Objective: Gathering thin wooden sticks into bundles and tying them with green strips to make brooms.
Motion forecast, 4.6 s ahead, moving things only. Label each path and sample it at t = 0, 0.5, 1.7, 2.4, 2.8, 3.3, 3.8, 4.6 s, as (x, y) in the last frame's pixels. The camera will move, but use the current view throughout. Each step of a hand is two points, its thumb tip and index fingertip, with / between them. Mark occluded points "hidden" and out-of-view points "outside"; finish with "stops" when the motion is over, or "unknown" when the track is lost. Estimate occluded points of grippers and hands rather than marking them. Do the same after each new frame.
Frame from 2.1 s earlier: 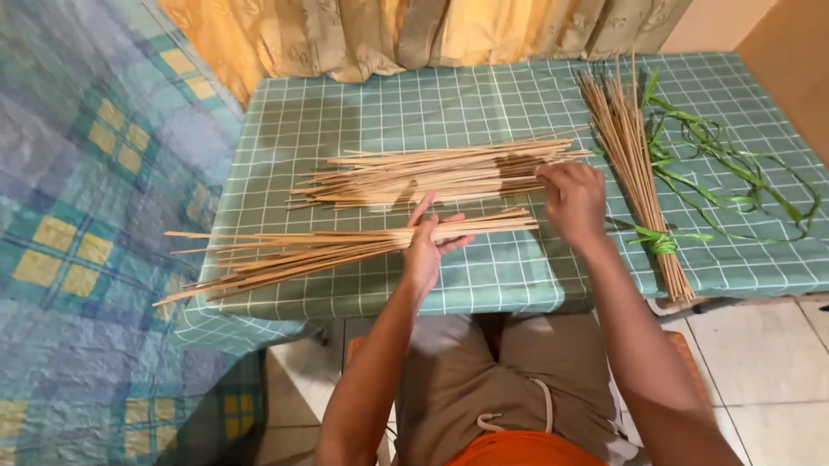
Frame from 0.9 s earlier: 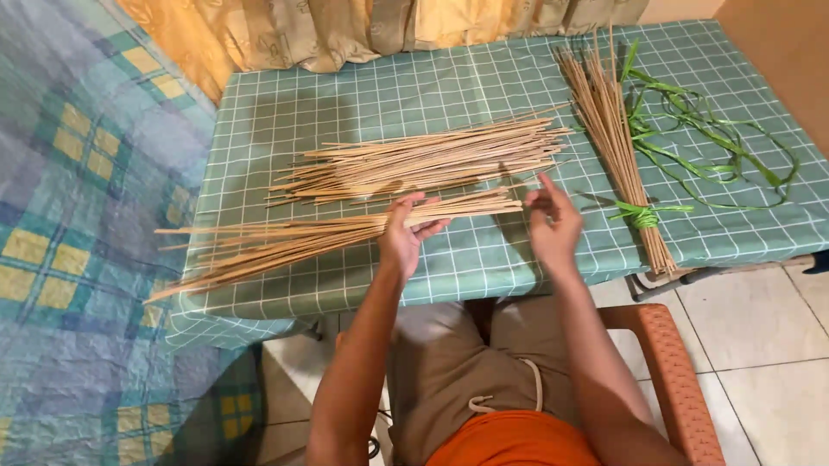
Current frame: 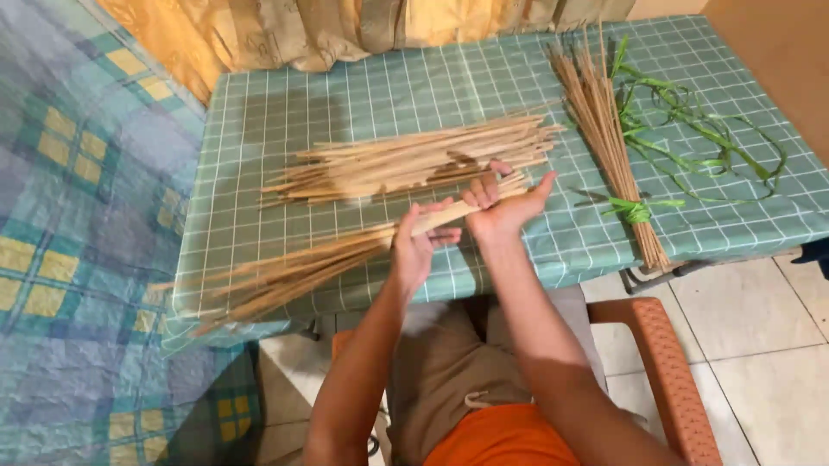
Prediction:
bundle of thin wooden sticks: (363, 242) (358, 235) (364, 232) (375, 231) (359, 232) (343, 233) (347, 238) (335, 254)
left hand: (414, 206)/(441, 208) (412, 206)/(416, 184) (400, 208)/(408, 186) (411, 216)/(425, 191) (421, 214)/(427, 188) (413, 207)/(417, 209) (400, 205)/(408, 210) (397, 215)/(407, 219)
right hand: (557, 176)/(505, 172) (530, 190)/(497, 185) (515, 206)/(507, 185) (499, 193)/(526, 159) (555, 188)/(552, 174) (507, 210)/(503, 196) (539, 192)/(537, 184) (550, 155)/(542, 139)

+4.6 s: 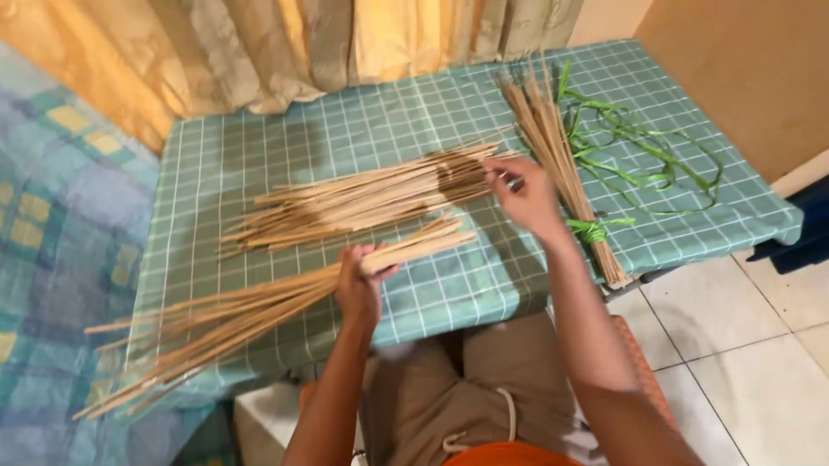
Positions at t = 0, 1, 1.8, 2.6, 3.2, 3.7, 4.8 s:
bundle of thin wooden sticks: (291, 293) (375, 377) (248, 328) (332, 256) (308, 234) (242, 231) (296, 236)
green tying strip: hidden (636, 142) hidden (547, 142) (411, 200) (436, 240) (409, 217)
left hand: (353, 247)/(365, 250) (349, 375)/(362, 375) (329, 276)/(332, 278) (373, 234)/(386, 239) (391, 196)/(404, 207) (386, 187)/(390, 192) (366, 207)/(388, 208)
right hand: (495, 179)/(485, 165) (544, 94)/(554, 92) unknown

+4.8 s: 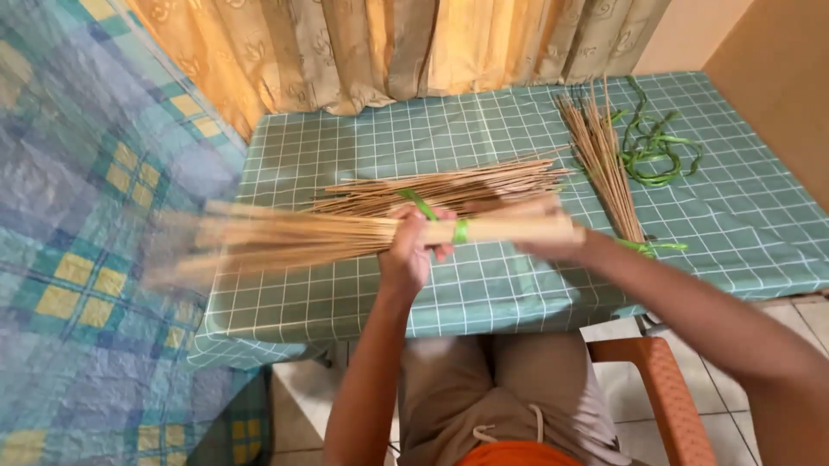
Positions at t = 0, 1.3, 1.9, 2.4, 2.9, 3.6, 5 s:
bundle of thin wooden sticks: (363, 236) (334, 242) (311, 237) (335, 242) (347, 244) (324, 244) (343, 276)
green tying strip: (460, 230) (453, 206) (425, 208) (429, 212) (460, 239) (454, 219) (476, 250)
left hand: (424, 217)/(442, 221) (416, 200)/(425, 201) (384, 200)/(395, 208) (388, 212)/(398, 211) (408, 216)/(426, 217) (420, 210)/(425, 211) (448, 240)/(451, 238)
right hand: (497, 240)/(478, 226) (488, 247)/(474, 241) (471, 264)/(459, 258) (476, 248)/(466, 243) (495, 237)/(476, 235) (486, 271)/(491, 266) (496, 256)/(494, 251)

